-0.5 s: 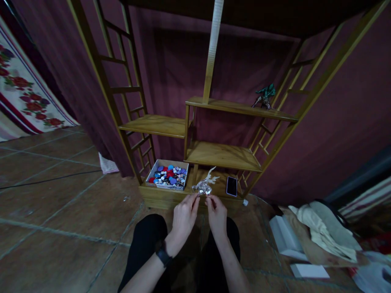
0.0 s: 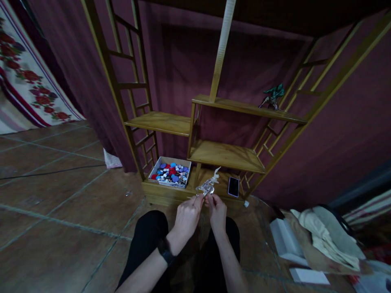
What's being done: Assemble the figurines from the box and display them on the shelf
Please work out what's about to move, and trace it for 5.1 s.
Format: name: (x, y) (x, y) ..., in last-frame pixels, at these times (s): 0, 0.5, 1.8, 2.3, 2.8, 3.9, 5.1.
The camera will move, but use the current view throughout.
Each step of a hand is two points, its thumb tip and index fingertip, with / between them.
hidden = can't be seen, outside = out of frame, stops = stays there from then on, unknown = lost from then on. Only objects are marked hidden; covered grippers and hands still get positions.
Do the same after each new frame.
clear crystal deer figurine: (208, 186) (209, 187) (205, 181) (204, 183) (205, 184) (209, 182) (234, 171)
left hand: (200, 205)/(203, 196) (197, 206)/(204, 197) (201, 192)/(203, 192) (204, 194)/(205, 194) (207, 197)/(207, 194) (209, 195)/(206, 193) (219, 191)/(226, 182)
right hand: (211, 196)/(206, 199) (208, 198)/(205, 197) (205, 199)/(201, 194) (207, 200)/(203, 195) (206, 202)/(204, 202) (218, 196)/(216, 193) (235, 187)/(231, 184)

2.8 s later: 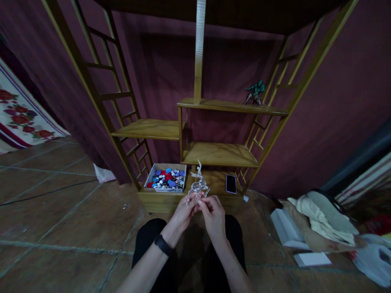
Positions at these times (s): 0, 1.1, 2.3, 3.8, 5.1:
clear crystal deer figurine: (199, 186) (204, 183) (227, 172) (238, 122) (222, 84)
left hand: (202, 198)/(202, 195) (204, 196)/(201, 193) (212, 190)/(218, 180) (225, 142)/(226, 139) (217, 97)/(216, 95)
right hand: (202, 203)/(200, 203) (214, 195)/(212, 193) (227, 184)/(224, 182) (241, 143)/(238, 142) (225, 95)/(225, 95)

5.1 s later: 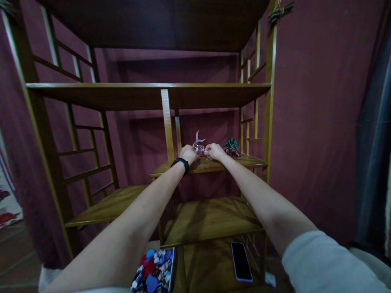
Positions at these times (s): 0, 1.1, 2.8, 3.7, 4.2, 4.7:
left hand: (197, 159)/(196, 156) (198, 161)/(195, 157) (198, 158)/(194, 156) outside outside outside
right hand: (205, 154)/(205, 154) (207, 160)/(207, 158) (207, 159)/(207, 158) (212, 224)/(200, 224) outside outside

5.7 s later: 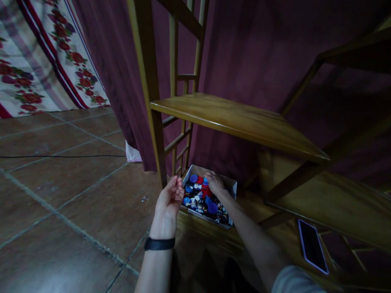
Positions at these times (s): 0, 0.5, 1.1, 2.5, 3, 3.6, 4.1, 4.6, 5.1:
light blue figurine base: (206, 180) (206, 181) hidden (198, 195) (215, 202) (221, 204) stops
small white and blue character figurine: hidden hidden hidden (219, 202) (226, 199) stops
left hand: (177, 181)/(177, 178) (179, 182)/(178, 179) (190, 187)/(190, 185) (196, 188)/(198, 187) (215, 197)/(216, 196) (222, 200)/(222, 198) (221, 200)/(221, 200) (222, 199)/(221, 202) (225, 202)/(222, 203)
right hand: (208, 179)/(202, 177) (211, 179)/(207, 178) (196, 197)/(190, 192) (224, 202)/(221, 201) (231, 201)/(228, 196) (230, 203)/(228, 196) (232, 202)/(229, 196) (231, 202)/(228, 196) (228, 203)/(226, 197)

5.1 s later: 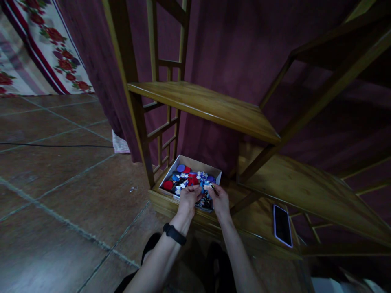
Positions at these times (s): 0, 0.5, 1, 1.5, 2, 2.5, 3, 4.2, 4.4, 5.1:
light blue figurine base: (202, 188) (201, 188) (202, 188) (200, 190) (202, 189) (204, 192) (208, 196) stops
left hand: (205, 187)/(202, 188) (204, 188)/(202, 188) (206, 189)/(204, 189) (203, 192)/(200, 191) (202, 190)/(199, 182) (204, 192)/(200, 187) stops
right hand: (208, 188)/(208, 184) (209, 189)/(207, 184) (209, 189)/(207, 184) (207, 191)/(206, 186) (206, 189)/(206, 182) (208, 190)/(208, 186) (213, 193)/(212, 188) stops

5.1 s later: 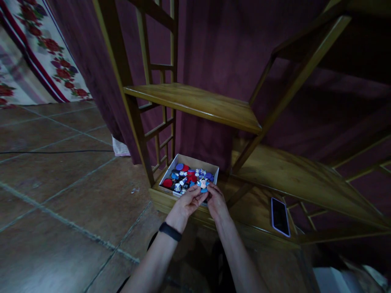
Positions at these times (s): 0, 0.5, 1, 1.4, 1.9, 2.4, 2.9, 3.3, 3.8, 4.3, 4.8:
light blue figurine base: (203, 190) (202, 189) (203, 180) (205, 181) (201, 182) (203, 189) (208, 191) hidden hidden hidden (205, 194)
small white and blue character figurine: (203, 184) (202, 183) (209, 180) (212, 181) (208, 181) (207, 184) (210, 185) (211, 185) (213, 187) (213, 188) (209, 189)
left hand: (201, 190)/(199, 186) (200, 187)/(198, 184) (205, 185)/(200, 177) (207, 188)/(204, 180) (204, 187)/(200, 179) (208, 190)/(207, 186) (210, 194)/(207, 188) (210, 194)/(206, 187) (207, 198)/(209, 187) (208, 199)/(209, 188) (208, 194)/(206, 186)
right hand: (208, 187)/(209, 185) (207, 188)/(208, 183) (207, 188)/(211, 177) (212, 186)/(212, 179) (213, 185)/(211, 181) (211, 187)/(209, 184) (212, 188)/(213, 186) (215, 188)/(214, 187) (215, 191)/(217, 190) (215, 192)/(217, 191) (215, 193)/(213, 192)

